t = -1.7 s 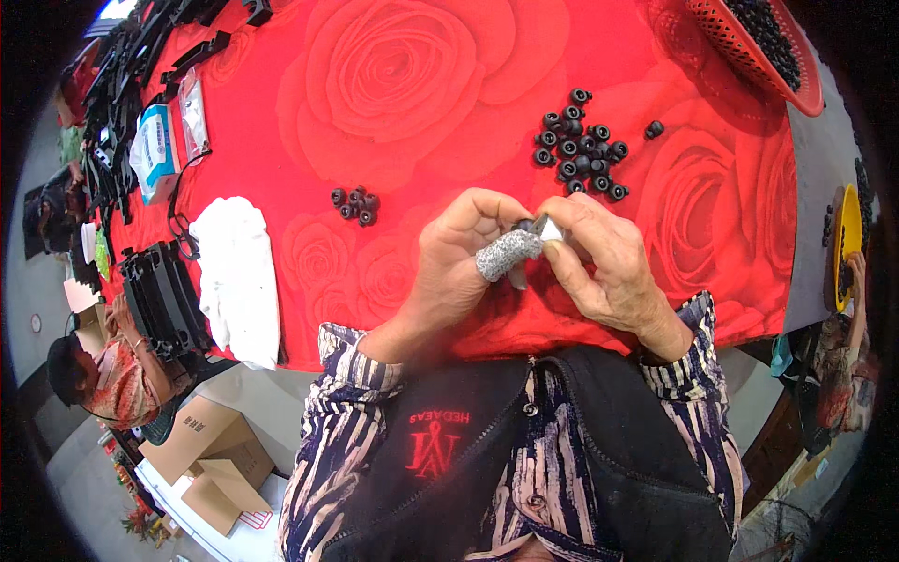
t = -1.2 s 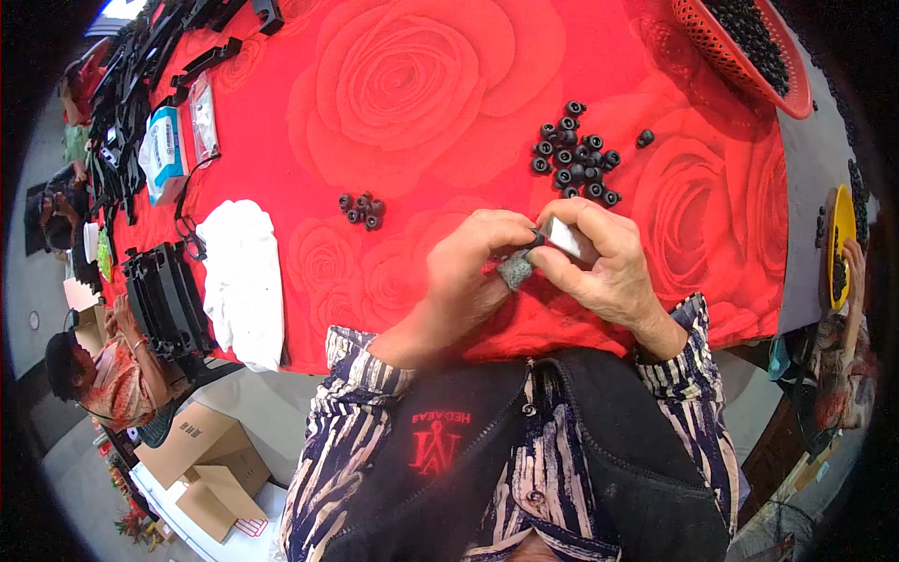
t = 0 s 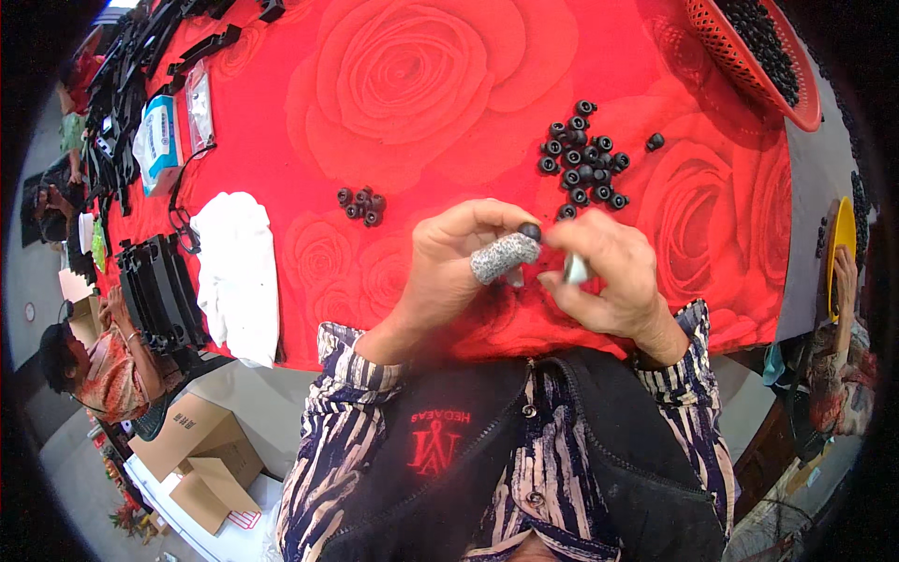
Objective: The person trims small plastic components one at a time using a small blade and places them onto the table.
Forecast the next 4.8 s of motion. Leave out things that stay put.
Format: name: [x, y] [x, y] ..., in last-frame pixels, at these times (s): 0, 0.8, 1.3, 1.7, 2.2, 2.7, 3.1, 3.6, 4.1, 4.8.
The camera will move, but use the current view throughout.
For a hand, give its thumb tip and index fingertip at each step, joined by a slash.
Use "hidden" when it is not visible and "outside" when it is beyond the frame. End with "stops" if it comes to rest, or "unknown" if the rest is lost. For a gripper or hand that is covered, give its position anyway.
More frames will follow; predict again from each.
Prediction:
small blade with white wrapped handle: [575, 267] [561, 230] [558, 233] [554, 232] [555, 256] [611, 212] [563, 220] [563, 276] [584, 270] [601, 248]
small black plastic cap: [530, 232] [536, 241] [536, 238] [535, 234] [539, 233] [510, 215] [435, 180] [418, 164] stops
small black plastic cap: hidden hidden hidden hidden hidden hidden hidden [548, 249] [541, 255] [530, 231]
left hand: [523, 244]/[529, 227] [530, 258]/[538, 230] [531, 256]/[538, 227] [529, 250]/[534, 225] [530, 239]/[533, 220] [515, 224]/[505, 204] [440, 180]/[429, 166] [526, 238]/[525, 227] [524, 252]/[539, 240] [523, 242]/[531, 216]
right hand: [554, 271]/[553, 231] [559, 248]/[559, 214] [557, 249]/[554, 216] [555, 247]/[552, 215] [552, 266]/[544, 215] [590, 220]/[592, 188] [565, 227]/[573, 202] [539, 268]/[539, 229] [548, 263]/[539, 237] [563, 257]/[565, 219]

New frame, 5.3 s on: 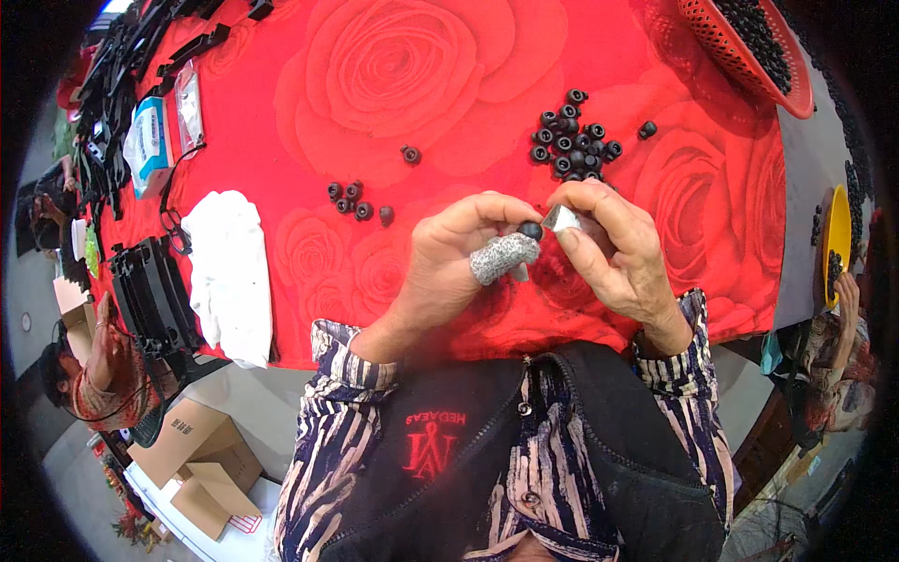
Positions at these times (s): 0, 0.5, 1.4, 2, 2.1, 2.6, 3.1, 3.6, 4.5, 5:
small blade with white wrapped handle: [560, 219] [557, 221] [551, 223] [548, 222] [548, 220] [546, 227] [553, 217] [553, 218] [575, 233] [553, 250]
left hand: [525, 245]/[533, 213] [526, 247]/[535, 217] [528, 244]/[533, 216] [523, 241]/[526, 216] [524, 240]/[527, 214] [523, 238]/[526, 208] [524, 240]/[526, 211] [525, 242]/[529, 211] [523, 240]/[528, 216] [513, 227]/[518, 215]

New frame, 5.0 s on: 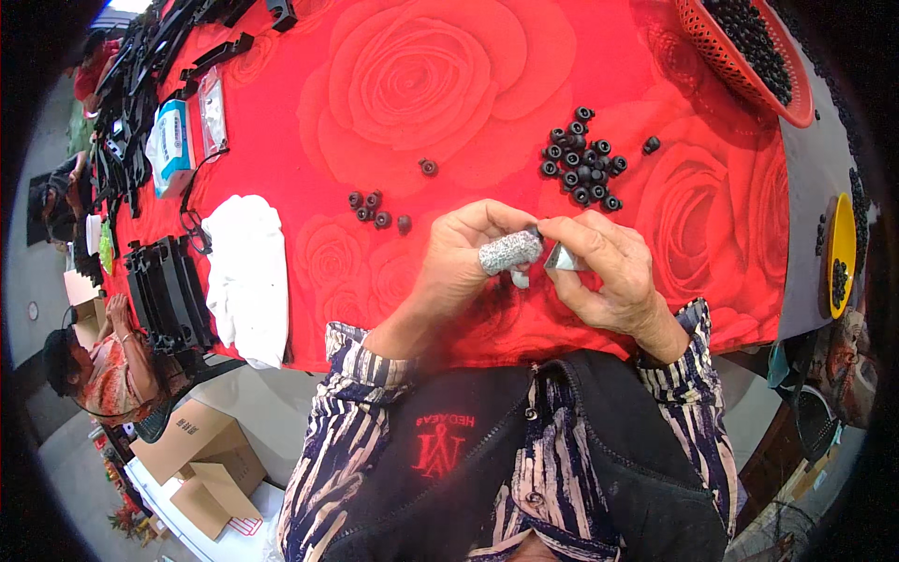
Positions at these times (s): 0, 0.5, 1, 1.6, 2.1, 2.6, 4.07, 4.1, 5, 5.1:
small blade with white wrapped handle: [560, 259] [556, 258] [551, 253] [606, 184] [598, 189] [572, 236] [588, 284] [594, 281] [562, 229] [562, 230]
small black plastic cap: [534, 233] [537, 237] [479, 182] hidden hidden [459, 172] stops
small black plastic cap: hidden hidden hidden hidden [543, 162] [555, 228] [544, 240] stops
left hand: [523, 237]/[528, 225] [528, 240]/[533, 228] [484, 192]/[476, 172] [506, 185]/[509, 166] [542, 173]/[542, 154] [537, 219]/[551, 226] [538, 249]/[548, 239] [536, 247]/[546, 234] stops
right hand: [561, 261]/[545, 224] [561, 264]/[537, 217] [556, 255]/[543, 219] [594, 187]/[601, 158] [590, 194]/[595, 162] [552, 246]/[558, 211] [555, 263]/[557, 234] [557, 259]/[559, 229] [567, 247]/[559, 206] [567, 246]/[560, 206]

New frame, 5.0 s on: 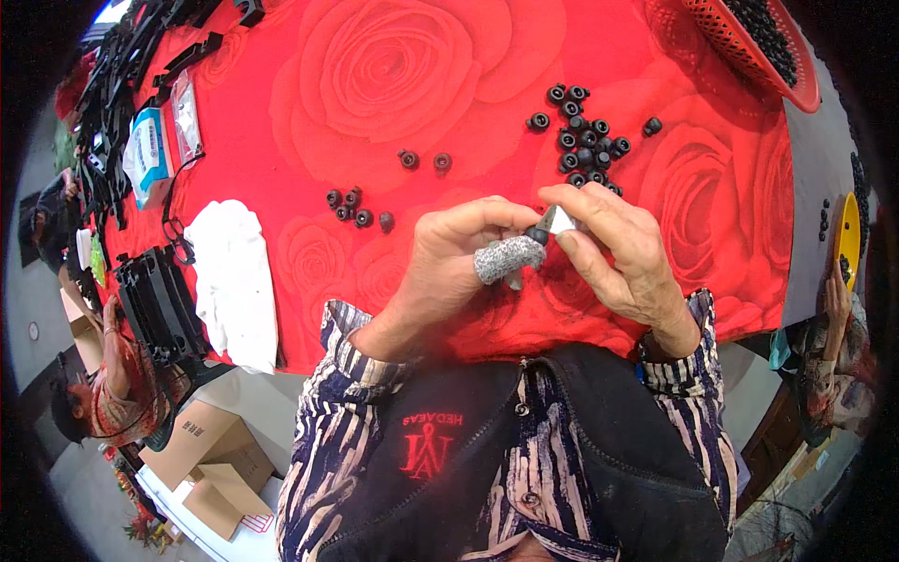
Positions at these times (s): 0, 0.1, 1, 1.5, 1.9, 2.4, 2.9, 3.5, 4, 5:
small blade with white wrapped handle: [558, 221] [557, 221] [555, 222] [551, 220] [549, 218] [548, 216] [583, 224] [556, 250] [562, 215] [591, 190]
small black plastic cap: [537, 235] [536, 234] [534, 232] [531, 228] [531, 231] [530, 223] [530, 223] [527, 218] [449, 169] [423, 177]
left hand: [532, 248]/[540, 225] [531, 248]/[540, 224] [528, 247]/[537, 217] [526, 244]/[533, 216] [525, 243]/[532, 219] [523, 238]/[529, 212] [524, 237]/[529, 212] [511, 218]/[523, 201] [462, 170]/[454, 157] [523, 155]/[525, 139]

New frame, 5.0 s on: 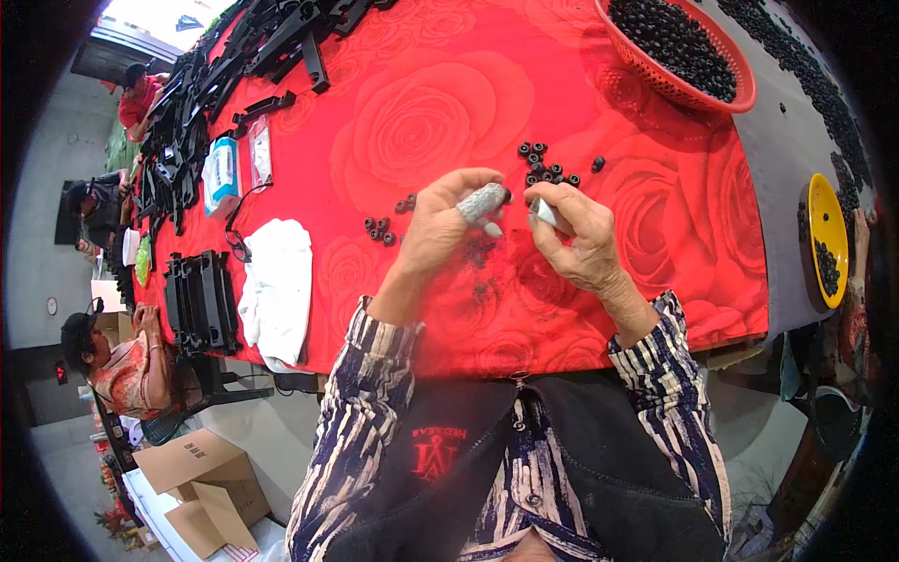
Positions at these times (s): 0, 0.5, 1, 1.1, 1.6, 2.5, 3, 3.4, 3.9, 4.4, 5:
small blade with white wrapped handle: [544, 212] [522, 245] [526, 271] [524, 275] [532, 261] [539, 250] [521, 234] stops
small black plastic cap: [506, 197] [509, 237] [511, 269] [509, 271] [513, 261] [499, 244] [504, 248] stops
left hand: [494, 193]/[497, 184] [493, 228]/[507, 224] [502, 257]/[510, 255] [502, 264]/[510, 266] [497, 261]/[513, 258] [492, 252]/[501, 235] [500, 260]/[505, 236] stops
right hand: [532, 214]/[529, 191] [521, 252]/[508, 220] [523, 281]/[502, 247] [524, 284]/[501, 251] [523, 275]/[502, 244] [530, 260]/[512, 224] [523, 250]/[516, 219] stops

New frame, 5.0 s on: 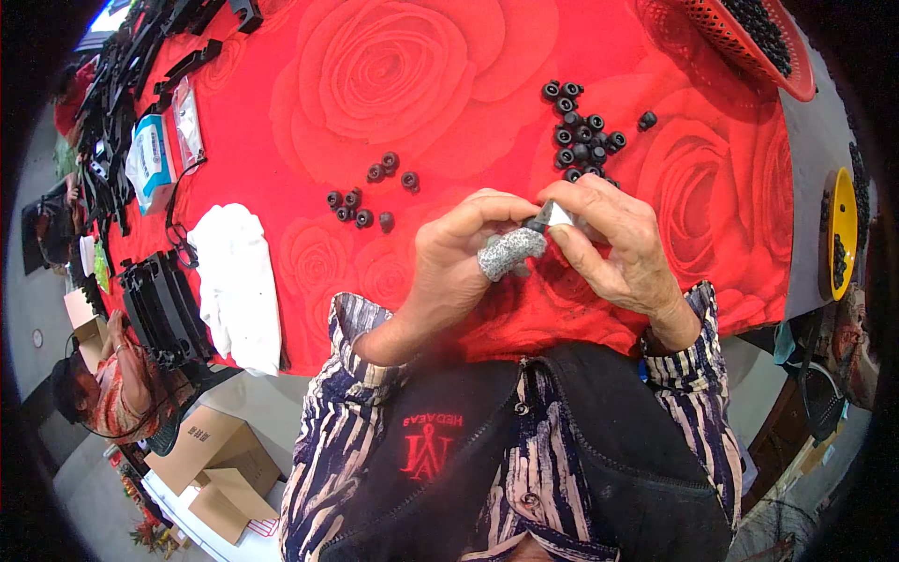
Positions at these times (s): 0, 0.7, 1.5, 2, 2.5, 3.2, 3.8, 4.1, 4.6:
small blade with white wrapped handle: [555, 215] [549, 218] [558, 208] [552, 214] [553, 213] [551, 213] [550, 215] [559, 208] [550, 243]
right hand: [558, 233]/[551, 198] [554, 234]/[548, 202] [558, 226]/[555, 193] [554, 231]/[549, 200] [554, 230]/[552, 198] [553, 231]/[551, 200] [550, 235]/[547, 206] [558, 229]/[554, 192] [554, 251]/[530, 207]

